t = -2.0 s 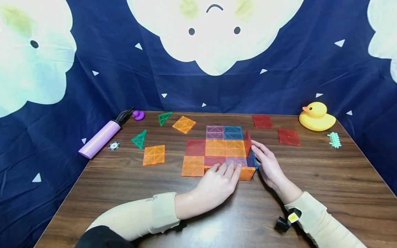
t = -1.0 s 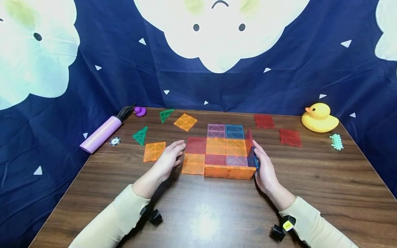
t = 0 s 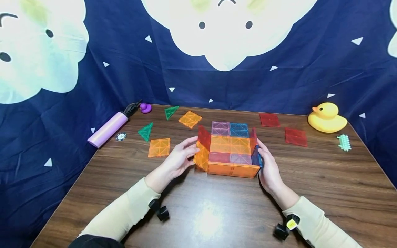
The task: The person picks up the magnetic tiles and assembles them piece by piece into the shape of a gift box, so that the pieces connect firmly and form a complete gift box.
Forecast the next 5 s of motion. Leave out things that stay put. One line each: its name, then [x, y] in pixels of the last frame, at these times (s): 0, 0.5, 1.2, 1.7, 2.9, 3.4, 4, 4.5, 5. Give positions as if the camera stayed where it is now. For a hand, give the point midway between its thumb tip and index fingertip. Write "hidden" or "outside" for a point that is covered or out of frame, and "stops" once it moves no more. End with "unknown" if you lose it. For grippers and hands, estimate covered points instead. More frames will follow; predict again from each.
left hand: [194, 143] [204, 146] [204, 152] [196, 143] [192, 140] [196, 142] [201, 140] [204, 142] [206, 140]
right hand: [254, 144] [253, 143] [253, 128] [259, 139] [267, 142] [266, 141] [259, 143] [253, 143] [263, 123]

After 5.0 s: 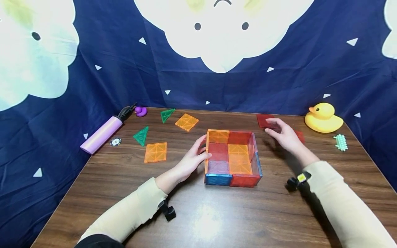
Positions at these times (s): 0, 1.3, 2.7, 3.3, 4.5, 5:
red square tile: [265, 121] [255, 116] [215, 140] [219, 140] stops
red square tile: [299, 137] [299, 137] [299, 137] [299, 137] [292, 138] [285, 137]
right hand: [261, 125] [246, 118] [207, 144] [220, 128] [285, 142] [278, 138]

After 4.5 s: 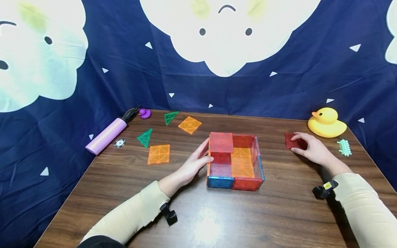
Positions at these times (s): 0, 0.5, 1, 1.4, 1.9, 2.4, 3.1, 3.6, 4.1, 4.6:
red square tile: [295, 141] [288, 140] [268, 134] [249, 140] [246, 143] stops
orange square tile: [159, 154] [159, 154] [159, 154] [159, 154] [159, 154] [159, 154] [159, 154] [160, 154] [170, 153] [203, 157]
right hand: [288, 145] [281, 141] [259, 136] [241, 141] [235, 146] [243, 137] [252, 146] stops

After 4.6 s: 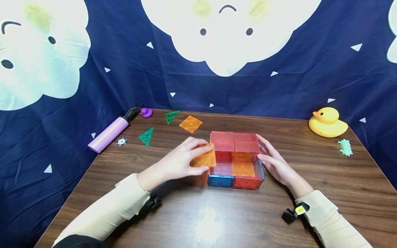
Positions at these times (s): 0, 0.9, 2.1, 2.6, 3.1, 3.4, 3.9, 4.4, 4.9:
orange square tile: [203, 156] [224, 163] [226, 159] stops
orange square tile: [191, 124] [191, 124] [195, 124] [196, 122] [220, 122] [241, 138] [255, 165] [252, 165] [250, 165]
left hand: [205, 159] [226, 168] [193, 123] [193, 121] [217, 124] [238, 142] [254, 171] [252, 171] [221, 151]

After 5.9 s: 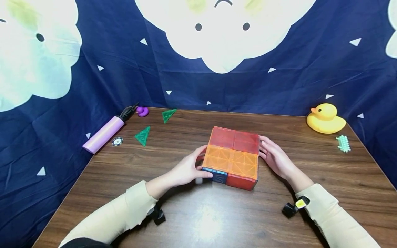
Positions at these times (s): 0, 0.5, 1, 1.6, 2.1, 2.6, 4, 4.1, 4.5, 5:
red square tile: [223, 137] [231, 131] [241, 135] [239, 136] [242, 137] [251, 138] stops
red square tile: [246, 142] [249, 146] [247, 156] [247, 157] [247, 159] stops
orange square tile: [217, 158] [214, 145] [218, 137] [217, 138] [220, 137] [224, 137] stops
orange square tile: [244, 164] [233, 162] [222, 159] stops
green triangle tile: [143, 136] [143, 136] [143, 136] [143, 136] [143, 136] [143, 136] [170, 129] [179, 129] [216, 139] [223, 143]
left hand: [206, 159] [200, 148] [200, 140] [199, 146] [203, 148] [180, 141] [162, 128] [172, 127] [208, 137] [216, 141]
right hand: [254, 140] [262, 151] [264, 165] [256, 142] [251, 144] stops

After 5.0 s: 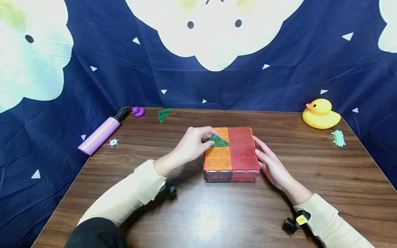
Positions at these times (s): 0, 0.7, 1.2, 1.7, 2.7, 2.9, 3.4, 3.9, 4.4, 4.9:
green triangle tile: [164, 114] [164, 114] [164, 114] [168, 112] [212, 110] [232, 122] [245, 142] [244, 142] [244, 142] [241, 142]
left hand: [211, 139] [211, 134] [165, 108] [157, 114] [204, 109] [223, 121] [239, 141] [239, 141] [239, 140] [235, 120]

